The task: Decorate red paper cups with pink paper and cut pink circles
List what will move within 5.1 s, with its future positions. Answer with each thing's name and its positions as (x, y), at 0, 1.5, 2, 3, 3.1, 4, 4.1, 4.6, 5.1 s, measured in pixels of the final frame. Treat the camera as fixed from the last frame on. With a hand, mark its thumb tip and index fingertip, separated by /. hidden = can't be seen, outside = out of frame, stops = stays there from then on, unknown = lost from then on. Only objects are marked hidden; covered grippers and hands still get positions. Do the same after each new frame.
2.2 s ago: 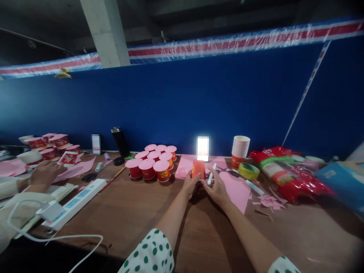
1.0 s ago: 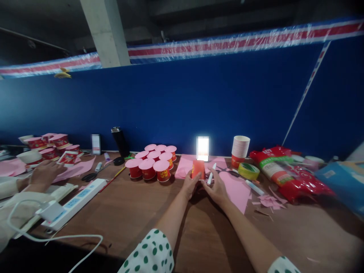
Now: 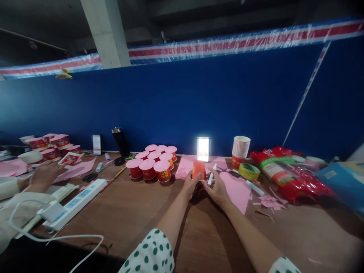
left hand: (201, 172)/(199, 169) (201, 173)/(200, 169) (201, 172)/(199, 169) (199, 172)/(199, 169) (199, 172)/(199, 169) (190, 166)/(202, 170) (190, 166)/(203, 170) (195, 169)/(202, 169) (192, 167)/(200, 170)

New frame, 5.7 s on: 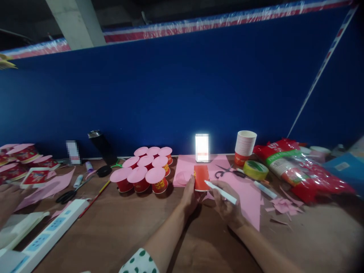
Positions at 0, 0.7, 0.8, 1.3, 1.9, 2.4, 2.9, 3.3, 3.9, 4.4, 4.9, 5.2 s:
right hand: (214, 190)/(211, 185) (213, 190)/(210, 187) (213, 190)/(209, 188) (213, 190)/(210, 189) (214, 190)/(210, 189) (215, 188)/(212, 188) (219, 186)/(216, 184) (220, 185)/(218, 183) (220, 186)/(217, 184) (219, 186)/(217, 184) (220, 186)/(218, 185) (217, 188)/(213, 187)

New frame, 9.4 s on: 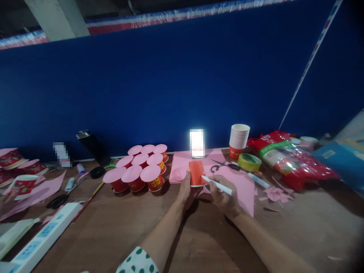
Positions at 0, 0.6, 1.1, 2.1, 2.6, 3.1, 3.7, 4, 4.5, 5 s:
red paper cup: (197, 173) (197, 173) (197, 173) (199, 174) (199, 175) (200, 175) (203, 177) stops
left hand: (189, 170)/(199, 172) (189, 170)/(199, 171) (188, 170)/(199, 171) (191, 171)/(202, 174) (193, 172)/(202, 173) (195, 172)/(200, 172) stops

